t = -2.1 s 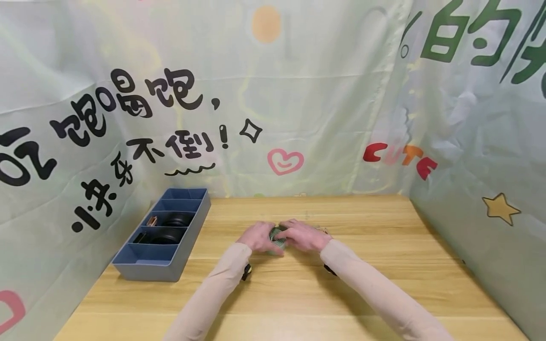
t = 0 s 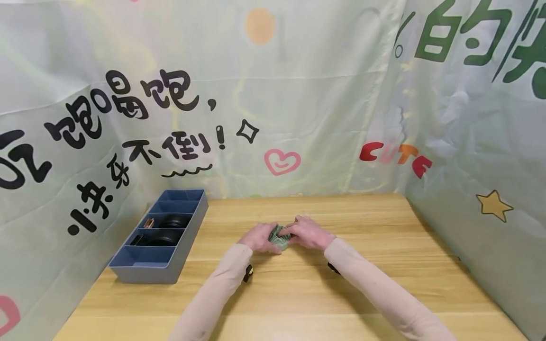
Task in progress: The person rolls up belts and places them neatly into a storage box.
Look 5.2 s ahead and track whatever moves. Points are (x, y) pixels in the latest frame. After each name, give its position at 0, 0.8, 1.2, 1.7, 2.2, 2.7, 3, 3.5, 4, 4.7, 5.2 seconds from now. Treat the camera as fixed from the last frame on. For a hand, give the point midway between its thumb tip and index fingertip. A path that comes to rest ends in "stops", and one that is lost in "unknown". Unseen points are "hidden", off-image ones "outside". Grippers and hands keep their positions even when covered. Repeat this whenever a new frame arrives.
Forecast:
green belt with gold buckle: (279, 237) (283, 237) (284, 238) (283, 236) (281, 222) (272, 225) (273, 222) (261, 223) (232, 223) (175, 233) (150, 246)
left hand: (285, 241) (285, 244) (286, 246) (284, 240) (283, 221) (275, 210) (278, 212) (268, 218) (237, 222) (189, 220) (165, 237)
right hand: (287, 242) (295, 238) (298, 243) (292, 246) (286, 235) (278, 229) (275, 226) (262, 229) (237, 236) (213, 254) (182, 261)

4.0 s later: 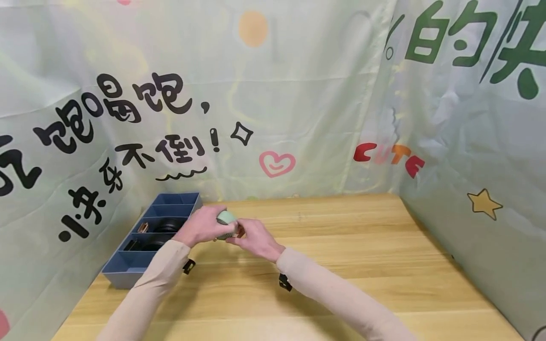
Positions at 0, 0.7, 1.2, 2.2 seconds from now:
green belt with gold buckle: (227, 225) (169, 237) (144, 251) (153, 261)
left hand: (232, 224) (183, 223) (159, 241) (154, 262)
right hand: (231, 238) (208, 257) (177, 265) (172, 273)

